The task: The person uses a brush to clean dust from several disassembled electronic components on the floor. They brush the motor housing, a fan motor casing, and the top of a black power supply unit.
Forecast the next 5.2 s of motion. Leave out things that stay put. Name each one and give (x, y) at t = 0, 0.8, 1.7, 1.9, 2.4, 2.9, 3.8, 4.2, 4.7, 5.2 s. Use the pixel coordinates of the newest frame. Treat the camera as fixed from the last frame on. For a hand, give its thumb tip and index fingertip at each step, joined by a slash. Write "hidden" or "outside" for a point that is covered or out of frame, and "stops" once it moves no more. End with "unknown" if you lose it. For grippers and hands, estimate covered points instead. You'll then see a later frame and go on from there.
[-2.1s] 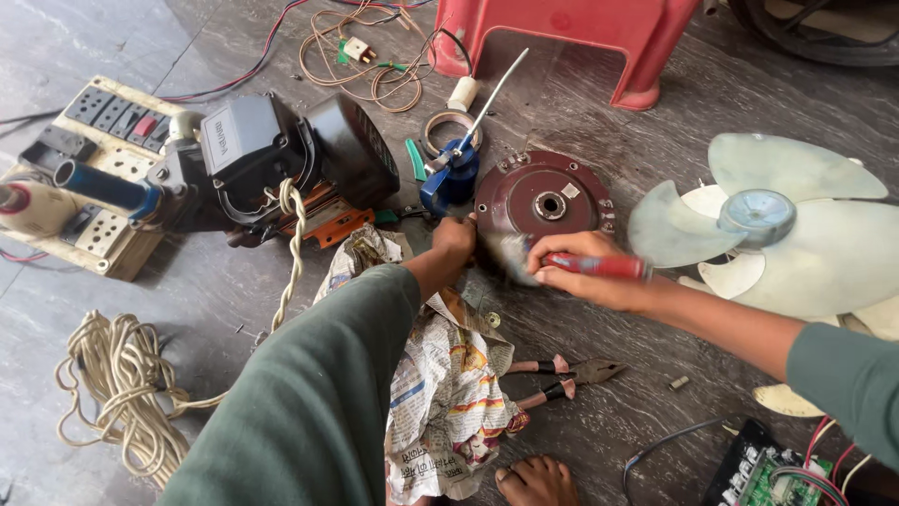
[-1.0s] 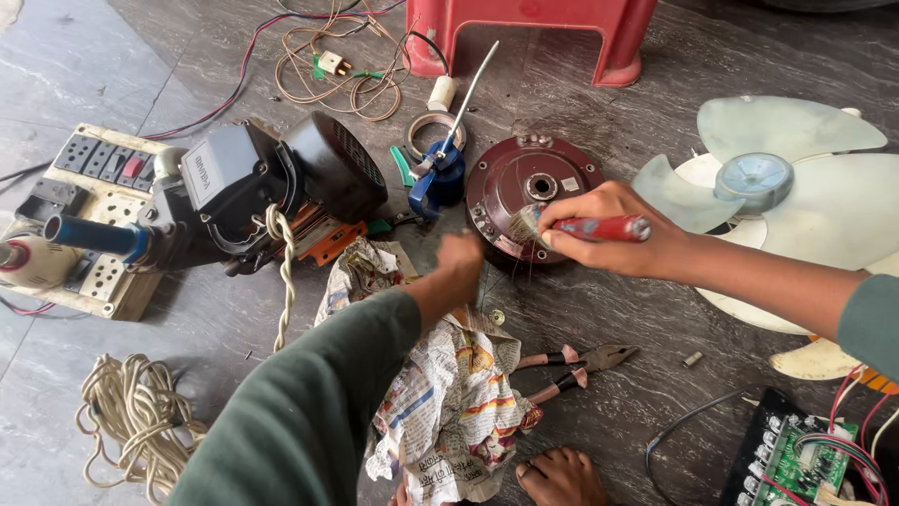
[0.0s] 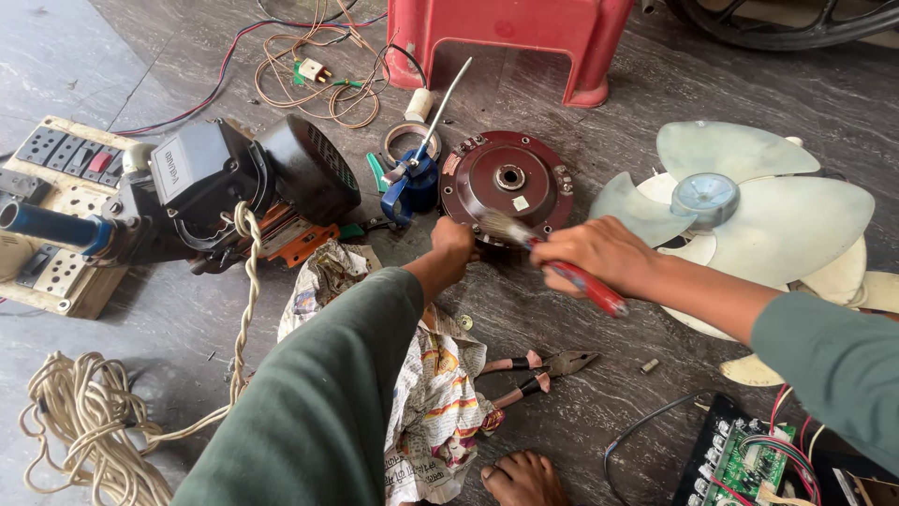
red-handled paintbrush: (552, 261) (564, 281) (571, 208) (573, 227) (532, 178) (534, 173) (509, 141) (525, 140) (520, 141) (508, 159)
left hand: (467, 226)/(470, 230) (454, 207)/(449, 212) (458, 227)/(459, 225) (460, 230)/(457, 226) (477, 237)/(470, 204) (475, 228)/(454, 222) (479, 244)/(469, 249) (471, 220)/(466, 184) (453, 216)/(449, 199) (445, 224)/(447, 195)
right hand: (552, 277)/(545, 262) (558, 291)/(538, 280) (560, 231)/(578, 226) (553, 237)/(575, 229) (509, 186)/(535, 187) (516, 178)/(538, 185) (493, 157)/(506, 159) (506, 151)/(520, 158) (500, 152)/(504, 150) (491, 157)/(501, 173)

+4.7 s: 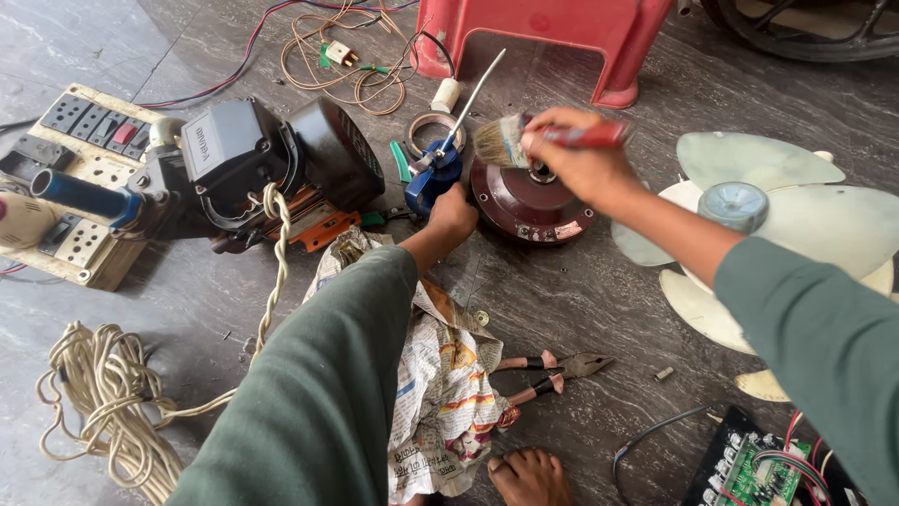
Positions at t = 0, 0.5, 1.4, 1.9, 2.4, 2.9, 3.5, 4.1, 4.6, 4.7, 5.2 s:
red-handled paintbrush: (545, 138) (531, 155) (516, 169) (526, 167) (584, 273) (558, 268) (546, 282) stops
left hand: (469, 210)/(465, 192) (461, 217)/(464, 188) (470, 206)/(451, 164) (472, 196)/(464, 186) (468, 207)/(469, 200) (483, 263)/(490, 265) (515, 233)/(520, 228) (568, 263)/(576, 260) (746, 376)/(774, 393) (844, 432)/outside (854, 433)/(844, 412)
right hand: (526, 147)/(530, 146) (516, 152)/(525, 169) (496, 166)/(502, 173) (509, 166)/(510, 173) (577, 288)/(587, 274) (557, 290)/(561, 264) (545, 270)/(560, 263) (615, 322)/(615, 292) (740, 441)/(774, 430) (799, 490)/(845, 469) (794, 491)/(815, 452)

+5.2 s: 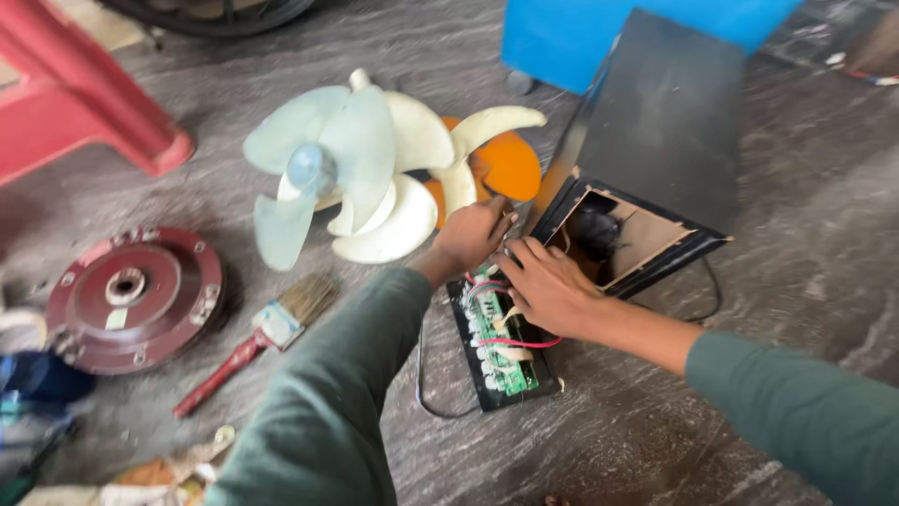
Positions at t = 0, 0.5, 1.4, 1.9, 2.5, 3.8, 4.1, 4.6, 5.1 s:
red-handled paintbrush: (258, 342) (258, 342) (303, 331) (343, 273) (752, 111) (475, 109) (570, 28) (536, 89) (484, 165)
black box enclosure with open end: (646, 162) (646, 162) (646, 162) (646, 162) (634, 166) (538, 222) (521, 223) (538, 217) (523, 220)
left hand: (516, 220)/(506, 212) (444, 292)/(441, 254) (325, 344)/(288, 306) (376, 242)/(396, 243) (579, 189)/(550, 138) (387, 222)/(378, 174) (388, 215)/(385, 179) (393, 216)/(380, 201) (247, 338)/(229, 328)
right hand: (515, 290)/(502, 257) (500, 285)/(489, 250) (371, 329)/(345, 306) (402, 261)/(385, 224) (733, 99)/(736, 103) (461, 143)/(465, 120) (539, 45)/(558, 41) (524, 68)/(539, 67) (502, 163)/(495, 124)

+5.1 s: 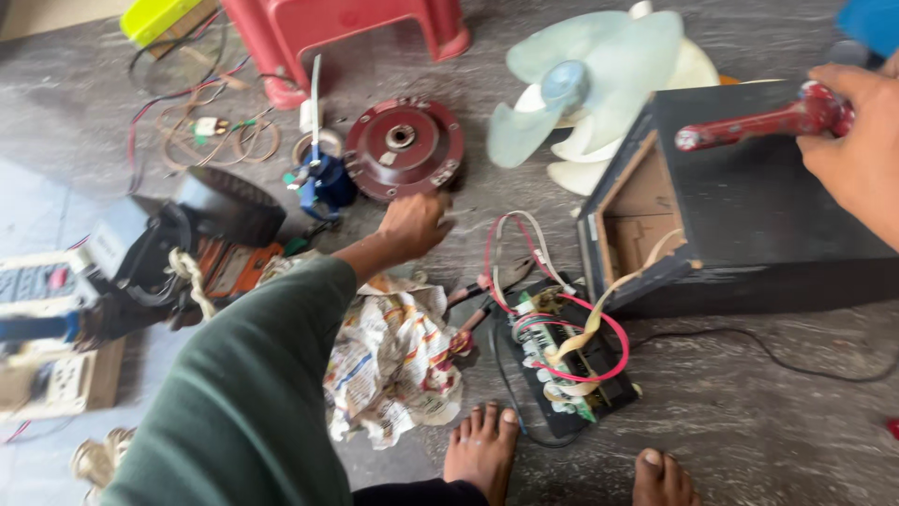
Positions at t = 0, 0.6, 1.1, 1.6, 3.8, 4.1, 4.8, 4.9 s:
red-handled paintbrush: (801, 117) (781, 96) (797, 112) (805, 99) outside outside stops
blue oil can with long spout: (324, 186) (331, 182) (329, 187) (439, 93) hidden (743, 57) stops
left hand: (453, 220)/(442, 206) (314, 160)/(306, 191) (289, 147)/(310, 180) outside/(378, 61) unknown
right hand: (799, 135)/(818, 84) (799, 128)/(843, 84) (809, 146)/(856, 96) (824, 139)/(861, 90) outside outside outside outside

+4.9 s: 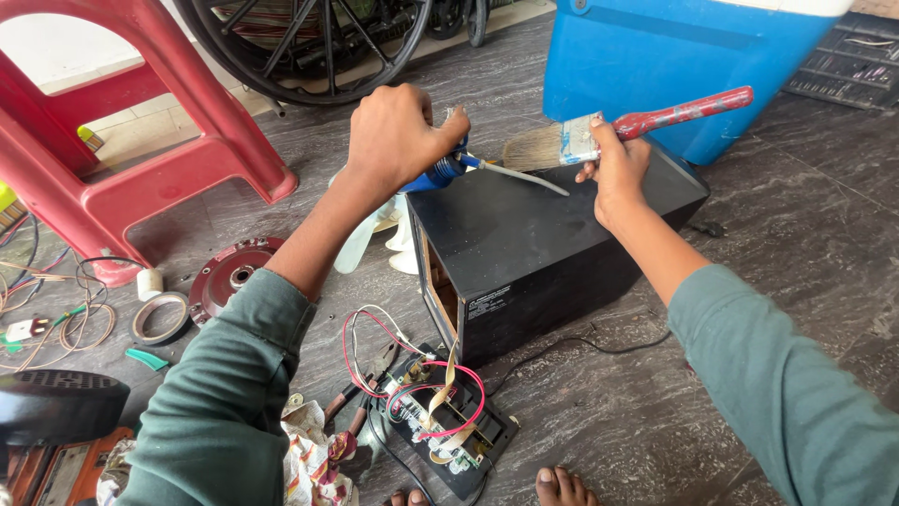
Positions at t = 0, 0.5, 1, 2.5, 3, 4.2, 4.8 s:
red-handled paintbrush: (622, 128) (625, 127) (627, 125) (654, 129) (651, 130) (620, 110) (584, 120)
blue oil can with long spout: (435, 169) (418, 170) (416, 171) (340, 254) (337, 297) (327, 289) (327, 289)
left hand: (463, 113)/(417, 137) (458, 114)/(410, 141) (458, 115)/(417, 136) (304, 220)/(290, 235) (311, 278)/(301, 287) (420, 152)/(422, 173) (418, 151)/(422, 167)
right hand: (595, 119)/(591, 138) (597, 118)/(594, 136) (601, 117)/(597, 136) (630, 115)/(623, 135) (626, 117)/(620, 140) (599, 107)/(606, 118) (567, 129)/(573, 132)

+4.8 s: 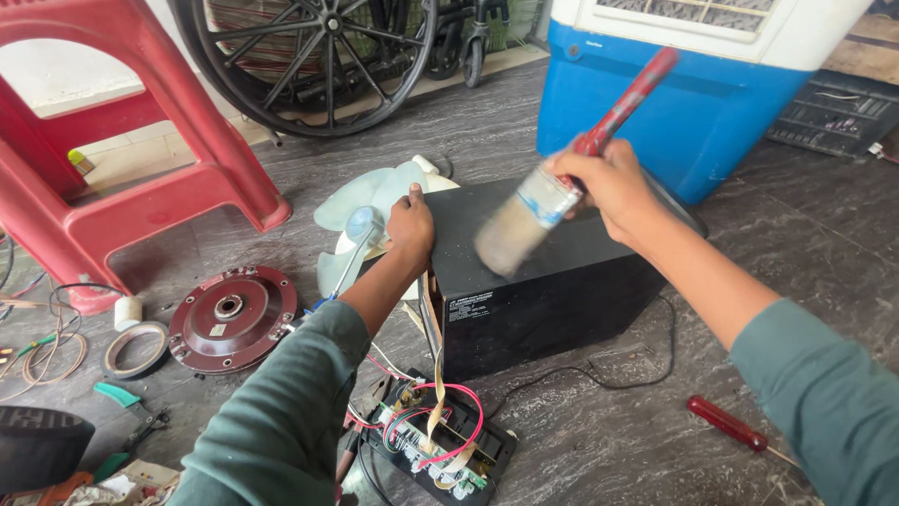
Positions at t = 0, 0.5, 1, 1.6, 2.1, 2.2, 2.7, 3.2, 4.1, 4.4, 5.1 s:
red-handled paintbrush: (579, 157) (610, 174) (638, 164) (621, 169) (641, 177) (633, 176) (661, 172) (620, 155) (587, 131) (557, 135) (624, 148)
black box enclosure with open end: (541, 274) (552, 266) (546, 269) (556, 257) (564, 245) (565, 247) (551, 241) stops
left hand: (414, 184)/(417, 199) (436, 186)/(428, 191) (438, 202)/(433, 223) (427, 187)/(434, 213) (448, 190)/(456, 219) (452, 198)/(461, 227) (424, 173)/(441, 198) (438, 166)/(445, 191) stops
right hand: (562, 165)/(568, 169) (578, 178)/(587, 179) (614, 156)/(627, 153) (598, 159)/(605, 166) (619, 165)/(620, 156) (607, 173)/(609, 151) (634, 169)/(637, 140) (596, 147)/(601, 117) (591, 155)/(588, 141) (537, 150)/(524, 136) (611, 166)/(611, 146)

